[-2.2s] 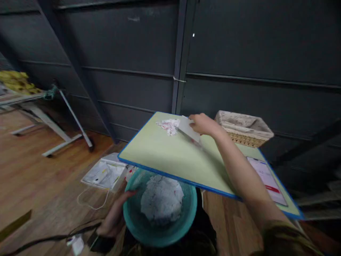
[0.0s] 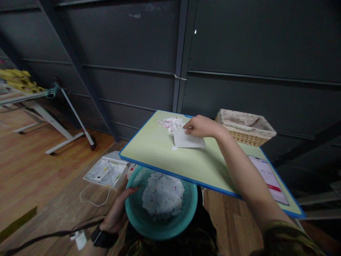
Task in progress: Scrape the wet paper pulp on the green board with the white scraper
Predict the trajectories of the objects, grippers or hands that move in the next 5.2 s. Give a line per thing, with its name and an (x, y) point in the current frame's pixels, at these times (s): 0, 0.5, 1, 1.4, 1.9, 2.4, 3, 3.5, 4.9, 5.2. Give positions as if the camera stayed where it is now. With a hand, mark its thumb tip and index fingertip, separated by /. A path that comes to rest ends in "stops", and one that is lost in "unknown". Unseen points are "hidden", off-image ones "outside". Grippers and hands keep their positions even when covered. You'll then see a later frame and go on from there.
white scraper card: (189, 139) (176, 149) (175, 162) (190, 122) (187, 128) (186, 130) (185, 130) (190, 128) (189, 133) (190, 131)
left hand: (140, 188)/(144, 183) (142, 189)/(146, 185) (141, 189)/(145, 186) (141, 189)/(144, 185) (141, 189)/(145, 186) (142, 189)/(143, 189) (141, 189)/(143, 190) (141, 189)/(144, 187) stops
right hand: (189, 132)/(187, 134) (176, 143)/(173, 146) (176, 157)/(173, 155) (193, 115)/(192, 116) (188, 122)/(186, 121) (186, 124)/(185, 124) (186, 123)/(184, 122) (191, 122)/(188, 122) (188, 125)/(185, 125) (189, 124)/(187, 125)

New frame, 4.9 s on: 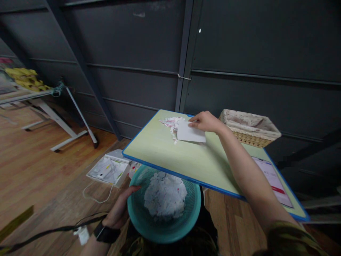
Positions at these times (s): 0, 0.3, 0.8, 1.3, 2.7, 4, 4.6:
right hand: (190, 124)/(187, 124) (192, 124)/(189, 124) (189, 129)/(187, 132) (186, 131)/(185, 132) (189, 124)/(190, 128) (191, 126)/(188, 127) (188, 129)/(185, 130)

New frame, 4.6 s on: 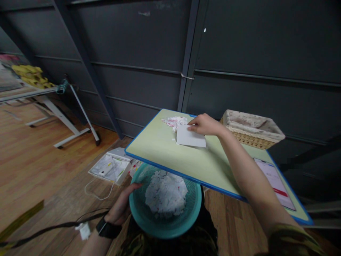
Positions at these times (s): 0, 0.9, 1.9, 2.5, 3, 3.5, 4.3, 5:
white scraper card: (191, 137) (190, 139) (182, 152) (189, 120) (191, 128) (183, 130) stops
right hand: (190, 129)/(187, 130) (188, 131)/(187, 133) (178, 145)/(176, 147) (195, 117)/(194, 116) (194, 122)/(192, 123) (186, 123)/(184, 125) stops

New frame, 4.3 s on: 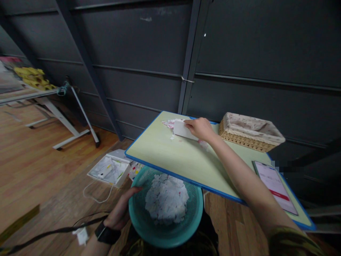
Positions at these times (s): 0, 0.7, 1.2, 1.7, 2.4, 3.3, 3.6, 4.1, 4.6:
white scraper card: (185, 131) (185, 132) (189, 136) (187, 135) (185, 133) (199, 137) (199, 139) (193, 138) (197, 142)
left hand: (144, 188)/(147, 190) (144, 188)/(149, 188) (145, 189)/(148, 191) (145, 189)/(149, 189) (145, 188)/(150, 185) (145, 188)/(150, 184) (145, 189)/(149, 187) stops
right hand: (187, 126)/(184, 124) (187, 127)/(183, 126) (190, 128)/(189, 132) unknown

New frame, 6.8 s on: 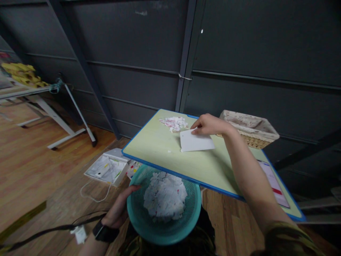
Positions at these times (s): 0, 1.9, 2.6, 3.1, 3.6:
white scraper card: (197, 141) (183, 145) (181, 150) (177, 150) (166, 151)
right hand: (195, 133)/(191, 133) (181, 138)/(183, 142) (180, 142)/(184, 146) (176, 144)/(178, 148) (175, 151)/(173, 153)

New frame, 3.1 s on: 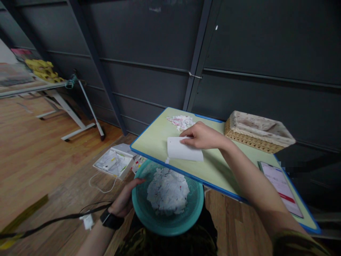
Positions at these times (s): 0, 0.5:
white scraper card: (184, 149) (173, 148)
right hand: (184, 143)/(186, 147) (182, 149)/(180, 151)

